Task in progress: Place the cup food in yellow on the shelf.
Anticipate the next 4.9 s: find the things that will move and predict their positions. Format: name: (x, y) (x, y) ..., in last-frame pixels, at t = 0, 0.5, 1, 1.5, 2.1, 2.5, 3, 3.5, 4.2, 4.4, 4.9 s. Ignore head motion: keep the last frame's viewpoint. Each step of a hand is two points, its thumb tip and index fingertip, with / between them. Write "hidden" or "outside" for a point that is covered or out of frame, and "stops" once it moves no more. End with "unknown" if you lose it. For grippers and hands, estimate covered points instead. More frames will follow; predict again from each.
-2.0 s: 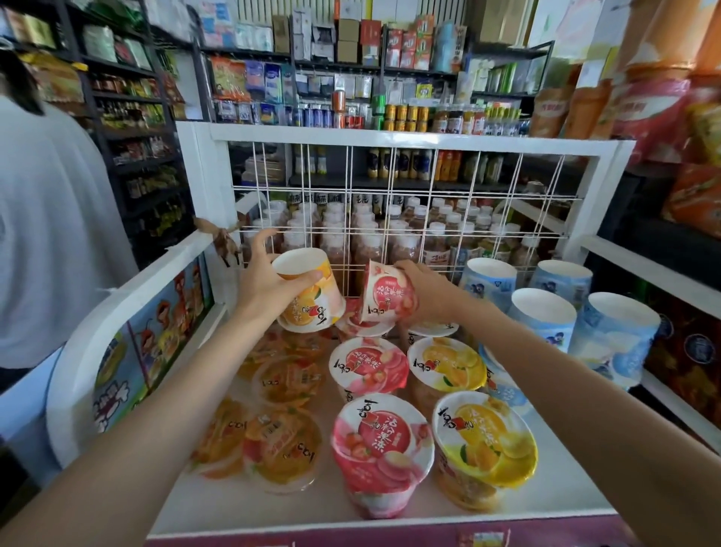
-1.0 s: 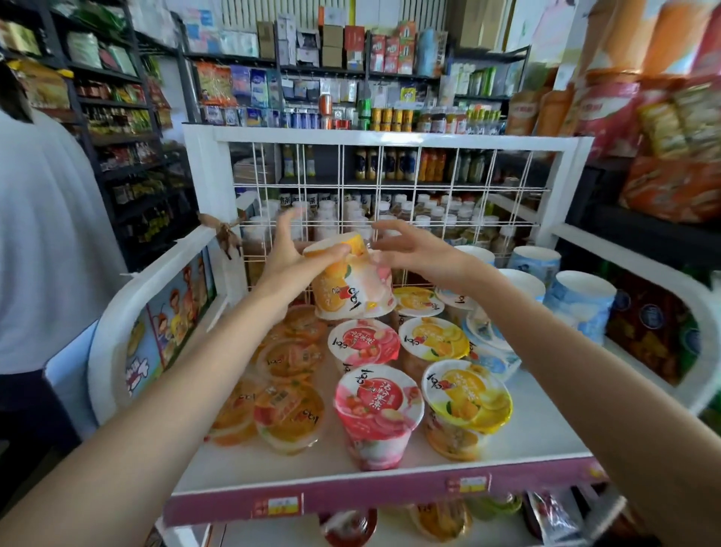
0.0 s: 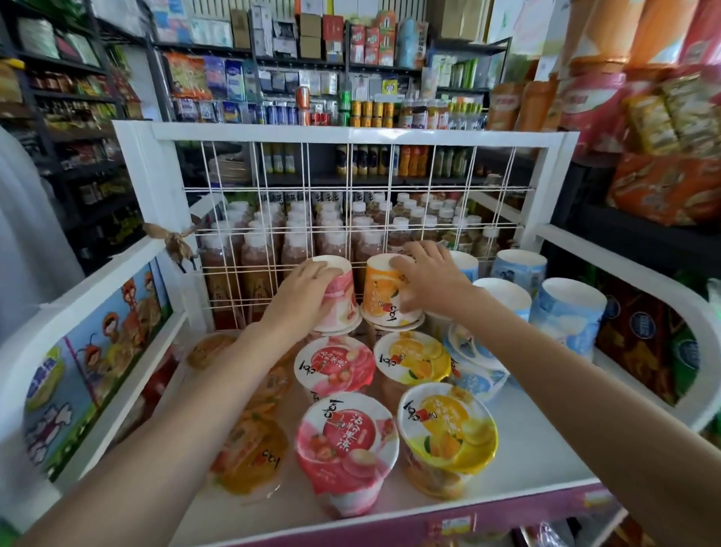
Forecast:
yellow paper jelly cup: (389, 292) (391, 276) stops
pink paper jelly cup: (333, 295) (323, 281) stops
yellow paper jelly cup: (445, 438) (444, 447) (413, 311) (407, 332) (421, 339) (427, 332) (427, 332) (412, 340) (413, 329) stops
pink paper jelly cup: (347, 451) (347, 451) (347, 451) (347, 451) (351, 459) (328, 350) (334, 343) (337, 337) (329, 336) stops
left hand: (333, 296)/(339, 263) (379, 460)/(384, 396) (397, 325)/(388, 307) (400, 334)/(387, 290) (394, 470)/(401, 409) (313, 299)/(326, 324) (345, 394)/(317, 331) (352, 373)/(306, 316) (248, 406)/(238, 348) (230, 424)/(232, 379) (228, 368)/(237, 342)
right hand: (398, 304)/(390, 256) (417, 474)/(382, 394) (416, 344)/(450, 270) (411, 361)/(414, 301) (422, 365)/(416, 322) (337, 398)/(356, 318) (322, 338)/(347, 300) (405, 375)/(436, 303) (251, 444)/(263, 372) (216, 488)/(244, 394) (252, 389)/(246, 372)

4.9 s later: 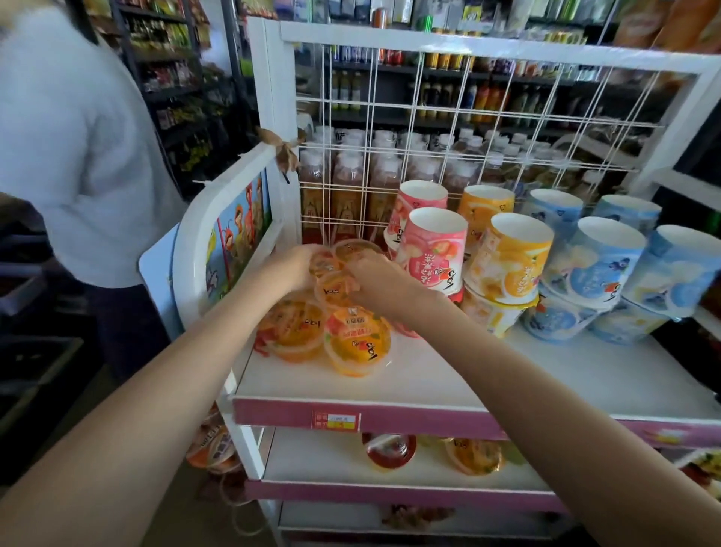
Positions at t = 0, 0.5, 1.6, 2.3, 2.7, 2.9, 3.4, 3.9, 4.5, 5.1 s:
clear orange fruit jelly tub: (293, 328) (293, 328) (294, 331) (316, 226) (314, 247) (316, 221) (313, 229) (307, 224) (311, 236) (316, 227)
clear orange fruit jelly tub: (357, 339) (357, 339) (353, 340) (352, 216) (349, 225) (350, 236) (348, 237) (350, 232) (357, 237) (355, 242)
left hand: (331, 270)/(335, 251) (334, 274)/(313, 236) (309, 359)/(326, 291) (342, 242)/(318, 193) (336, 264)/(322, 222) (334, 238)/(317, 200) (327, 251)/(321, 220) (301, 236)/(315, 209) (297, 211)/(295, 207) (308, 238)/(306, 197)
right hand: (352, 290)/(344, 276) (353, 265)/(350, 252) (347, 378)/(331, 310) (350, 251)/(345, 205) (352, 248)/(340, 215) (359, 230)/(343, 223) (367, 236)/(347, 213) (367, 248)/(350, 211) (375, 199)/(365, 193) (359, 236)/(343, 219)

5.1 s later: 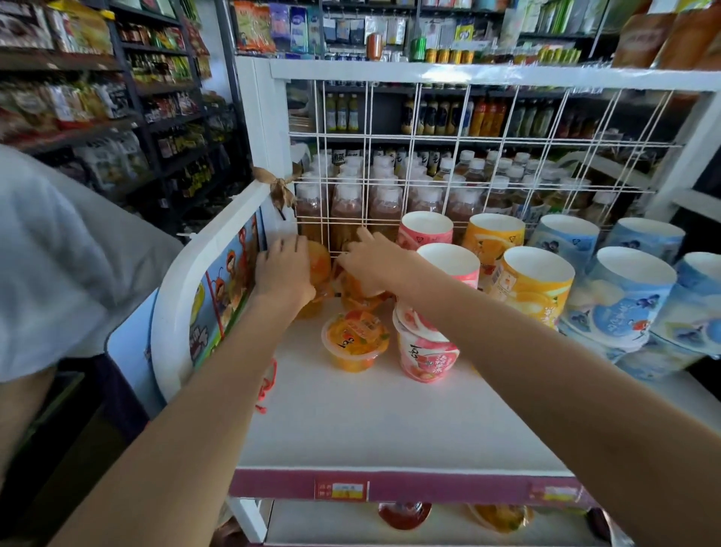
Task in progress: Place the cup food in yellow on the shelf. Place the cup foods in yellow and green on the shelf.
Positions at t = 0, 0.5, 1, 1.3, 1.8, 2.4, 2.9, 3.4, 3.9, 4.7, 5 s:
clear orange fruit jelly tub: (314, 265) (307, 249) (307, 275) stops
clear orange fruit jelly tub: (356, 276) (349, 252) (350, 280) (360, 278) stops
red-lidded orange jelly cup: (403, 514) (403, 514) (403, 514) (403, 514) (403, 514) (403, 514) (403, 514) (403, 514) (403, 514) (410, 497) (365, 506)
clear green jelly cup: hidden hidden hidden hidden hidden hidden (457, 497) (457, 497) (457, 497) (446, 473) (432, 491)
left hand: (306, 276)/(302, 233) (317, 264)/(276, 232) (335, 306)/(322, 270) (340, 314)/(320, 270) (369, 367)/(364, 312) (358, 363)/(355, 328) (421, 391)/(413, 325) (434, 392)/(435, 329) (414, 520)/(426, 486) (418, 512)/(397, 471) (377, 519)/(355, 485)
right hand: (359, 273)/(342, 254) (355, 246)/(358, 215) (356, 293)/(343, 266) (330, 330)/(337, 273) (381, 403)/(372, 351) (439, 351)/(431, 308) (444, 361)/(444, 324) (517, 365)/(534, 316) (545, 457)/(563, 412) (442, 489)/(450, 445) (428, 502)/(434, 468)

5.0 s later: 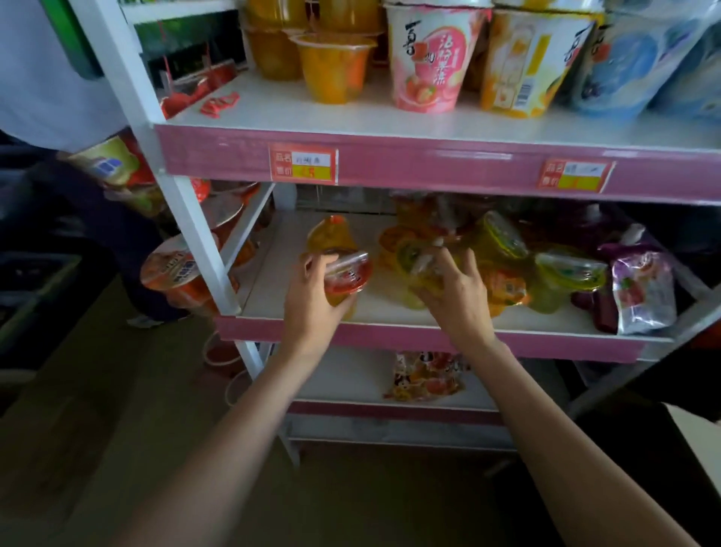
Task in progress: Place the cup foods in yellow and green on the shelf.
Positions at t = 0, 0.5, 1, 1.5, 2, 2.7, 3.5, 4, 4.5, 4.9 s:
red-lidded orange jelly cup: (345, 279) (285, 262) (291, 259) (289, 271) (287, 282) (287, 282) (287, 282) (285, 279) (304, 239) (307, 220)
clear green jelly cup: (421, 274) (370, 271) (370, 273) (346, 281) (325, 283) (325, 277) (326, 275) (328, 281) (388, 265) (386, 265)
red-lidded orange jelly cup: (331, 236) (331, 236) (331, 236) (331, 236) (331, 236) (365, 259) (363, 238) (359, 248) (355, 261) (355, 261)
left hand: (358, 291)/(334, 257) (300, 275)/(273, 245) (302, 269)/(280, 236) (331, 283)/(310, 225) (317, 289)/(313, 249) (317, 283)/(311, 245) (316, 282)/(306, 242) (294, 286)/(295, 234) (284, 234)/(308, 200) (287, 218)/(307, 184)
right hand: (416, 284)/(425, 249) (362, 289)/(373, 258) (359, 291)/(370, 250) (338, 298)/(347, 250) (348, 249)/(332, 210) (356, 259)/(376, 234) (373, 236)/(367, 211) (315, 293)/(316, 249) (371, 278)/(383, 235) (381, 281)/(379, 236)

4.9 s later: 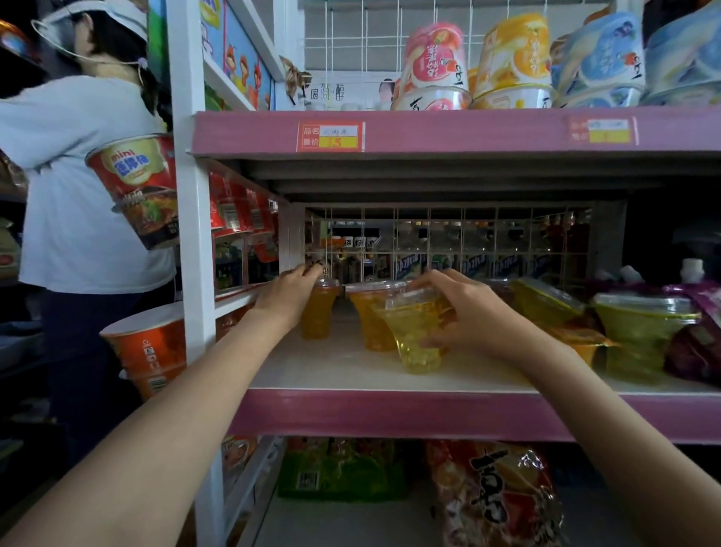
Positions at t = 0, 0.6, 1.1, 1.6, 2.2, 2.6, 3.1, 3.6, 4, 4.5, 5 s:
red-lidded orange jelly cup: (318, 307) (320, 301) (322, 295) (319, 302) (315, 310) (313, 316) (355, 333) (366, 303) (367, 322) (380, 309) (377, 316)
clear green jelly cup: (415, 329) (346, 344) (302, 325) (302, 320) (293, 327) (282, 328) (286, 333) (285, 330) (295, 320) (308, 307) (311, 303)
red-lidded orange jelly cup: (375, 315) (366, 313) (359, 311) (359, 307) (428, 299) stops
left hand: (296, 301)/(321, 266) (361, 329)/(356, 289) (316, 310)/(304, 277) (309, 306)/(301, 275) (285, 314)/(296, 272) (287, 301)/(309, 266) (292, 304)/(311, 268) (268, 304)/(290, 272) (270, 297)/(297, 264) (281, 288)/(309, 262) (282, 292)/(309, 258)
right hand: (412, 341)/(404, 285) (386, 318)/(375, 263) (374, 296)/(355, 266) (372, 291)/(346, 270) (322, 308)/(313, 275) (306, 341)/(301, 307) (366, 341)/(364, 329) (359, 298)/(374, 256) (376, 320)/(358, 267) (391, 303)/(384, 268) (389, 307)/(383, 283)

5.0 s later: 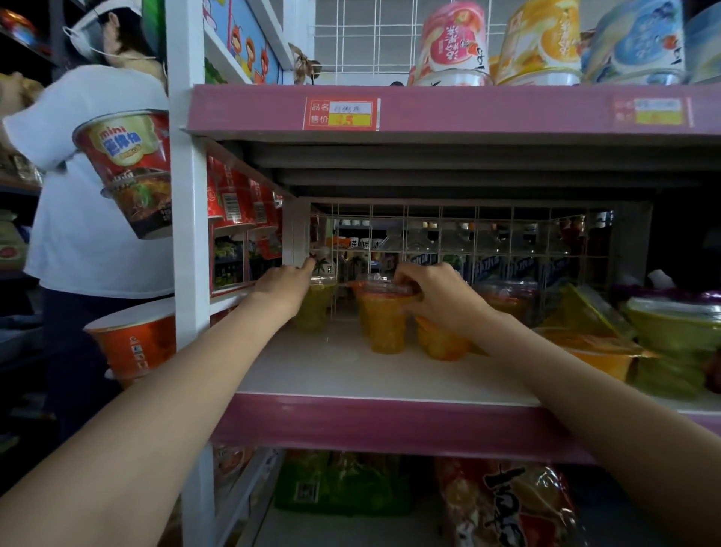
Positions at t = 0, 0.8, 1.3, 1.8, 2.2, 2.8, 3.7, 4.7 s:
red-lidded orange jelly cup: hidden hidden (495, 322) (493, 316) (454, 277) (352, 331) (310, 313) (310, 315)
left hand: (284, 290)/(314, 255) (356, 317)/(387, 273) (414, 325)/(423, 280) (440, 334)/(443, 316) (398, 311)/(385, 249) (345, 343)/(342, 267) (322, 313)/(308, 283) (326, 330)/(317, 271)
right hand: (398, 309)/(392, 283) (445, 322)/(428, 314) (492, 316)/(471, 292) (490, 285)/(467, 276) (460, 277)/(429, 224) (339, 329)/(354, 282) (417, 306)/(401, 285) (417, 277)/(421, 244)

